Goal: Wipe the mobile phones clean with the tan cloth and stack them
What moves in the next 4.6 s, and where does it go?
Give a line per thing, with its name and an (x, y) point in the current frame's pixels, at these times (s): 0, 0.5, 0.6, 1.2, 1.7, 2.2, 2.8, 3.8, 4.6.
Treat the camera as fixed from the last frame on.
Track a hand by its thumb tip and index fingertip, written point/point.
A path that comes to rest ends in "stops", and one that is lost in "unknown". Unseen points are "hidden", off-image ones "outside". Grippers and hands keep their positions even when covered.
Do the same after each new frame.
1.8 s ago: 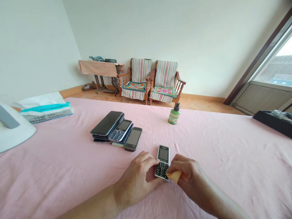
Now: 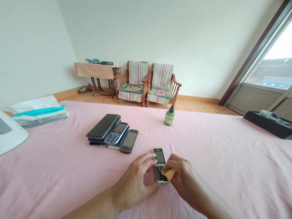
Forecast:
tan cleaning cloth: (169, 175) (168, 170) (167, 171) (167, 174) (166, 171) (167, 171) (169, 172) (162, 170) (167, 168)
left hand: (157, 183)/(160, 165) (157, 185)/(161, 166) (157, 184)/(161, 166) (157, 184)/(161, 166) (156, 184)/(161, 166) (156, 186)/(160, 166) (157, 186)/(160, 166) (154, 184)/(155, 149) (155, 185)/(155, 150)
right hand: (173, 175)/(165, 179) (174, 172)/(165, 173) (174, 174)/(164, 174) (172, 173)/(164, 177) (174, 174)/(164, 175) (174, 174)/(163, 176) (172, 172)/(163, 176) (170, 172)/(160, 173) (170, 171)/(161, 172)

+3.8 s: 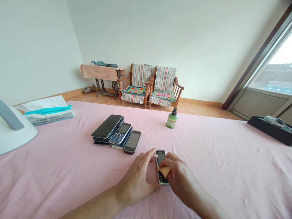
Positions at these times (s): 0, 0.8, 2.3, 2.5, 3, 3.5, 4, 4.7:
tan cleaning cloth: (165, 172) (169, 170) (172, 179) (168, 170) (167, 182) (176, 186) (181, 186) (174, 171)
right hand: (172, 174)/(162, 175) (172, 172)/(163, 174) (173, 178)/(166, 183) (174, 173)/(165, 175) (172, 182)/(164, 188) (178, 187)/(171, 192) (185, 188)/(177, 194) (177, 173)/(168, 176)

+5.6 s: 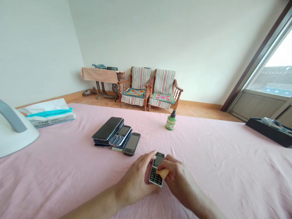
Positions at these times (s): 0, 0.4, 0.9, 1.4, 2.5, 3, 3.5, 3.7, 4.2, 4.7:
silver and black keypad phone: (157, 169) (158, 169) (158, 169) (158, 170) (154, 159) (154, 158) (155, 159) (155, 157) (155, 158) (153, 163)
tan cleaning cloth: (163, 173) (164, 168) (165, 171) (171, 174) (160, 171) (161, 151) (164, 149) (159, 162) (166, 152) (167, 151)
left hand: (155, 186)/(157, 153) (156, 190)/(157, 153) (156, 191)/(158, 152) (157, 193)/(158, 154) (150, 173)/(147, 179) (151, 171)/(150, 177) (150, 171)/(149, 177) (150, 170)/(149, 176) (152, 166)/(148, 173) (152, 163)/(150, 167)
right hand: (165, 172)/(159, 175) (166, 170)/(160, 174) (167, 172)/(160, 175) (172, 173)/(167, 179) (159, 171)/(154, 173) (161, 152)/(155, 153) (164, 151)/(158, 149) (160, 161)/(153, 162) (166, 156)/(160, 153) (168, 155)/(161, 150)

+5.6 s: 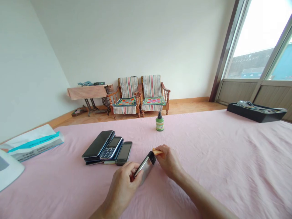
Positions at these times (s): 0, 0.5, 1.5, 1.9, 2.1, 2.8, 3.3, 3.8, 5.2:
tan cleaning cloth: (158, 153) (154, 159) (154, 160) (154, 163) (154, 162) (156, 161) (154, 163) (152, 163) (156, 160)
left hand: (141, 172)/(141, 174) (146, 168)/(144, 165) (145, 171)/(144, 167) (145, 171)/(144, 167) (144, 172)/(144, 168) (144, 172)/(144, 168) (144, 172)/(144, 169) (147, 174)/(146, 164) (152, 186)/(151, 167)
right hand: (159, 155)/(153, 156) (158, 161)/(150, 161) (158, 163)/(148, 161) (157, 164)/(148, 164) (158, 163)/(148, 162) (159, 163)/(149, 162) (158, 163)/(148, 162) (157, 165)/(146, 165) (159, 162)/(150, 162)

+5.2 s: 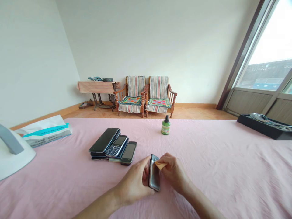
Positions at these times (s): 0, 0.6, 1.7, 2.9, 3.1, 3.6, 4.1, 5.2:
silver and black keypad phone: (155, 173) (156, 169) (155, 175) (154, 180) stops
tan cleaning cloth: (161, 165) (162, 164) (159, 171) (155, 180) (158, 191) (163, 188) (162, 178) (159, 168)
left hand: (156, 191)/(156, 172) (155, 191)/(154, 152) (156, 200)/(155, 162) (155, 206)/(155, 169) (155, 207)/(154, 169) (155, 207)/(155, 167) stops
right hand: (163, 167)/(154, 166) (162, 164)/(157, 164) (163, 173)/(154, 175) (158, 182)/(150, 186) (159, 191)/(151, 196) (162, 190)/(155, 197) (163, 178)/(154, 180) (163, 170)/(153, 171)

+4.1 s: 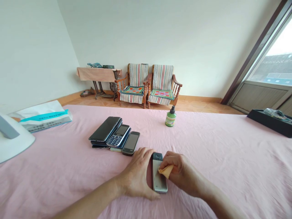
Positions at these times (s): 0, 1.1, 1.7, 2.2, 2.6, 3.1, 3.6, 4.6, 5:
silver and black keypad phone: (159, 173) (158, 173) (159, 173) (160, 173) (160, 173) (160, 172) (158, 166) (156, 158) (158, 165)
tan cleaning cloth: (166, 171) (163, 160) (163, 163) (164, 166) (168, 172) (165, 153) (169, 162) (172, 160) (173, 155)
left hand: (158, 201)/(159, 158) (157, 202)/(159, 159) (159, 202)/(158, 156) (162, 199)/(158, 157) (159, 200)/(159, 162) (160, 200)/(161, 151) (160, 184)/(158, 151) (157, 175)/(160, 146) (156, 186)/(157, 147)
right hand: (167, 171)/(158, 173) (167, 163)/(157, 163) (165, 164)/(157, 165) (167, 167)/(159, 169) (170, 172)/(161, 174) (166, 155)/(161, 160) (170, 167)/(165, 167) (167, 161)/(165, 164) (167, 155)/(167, 159)

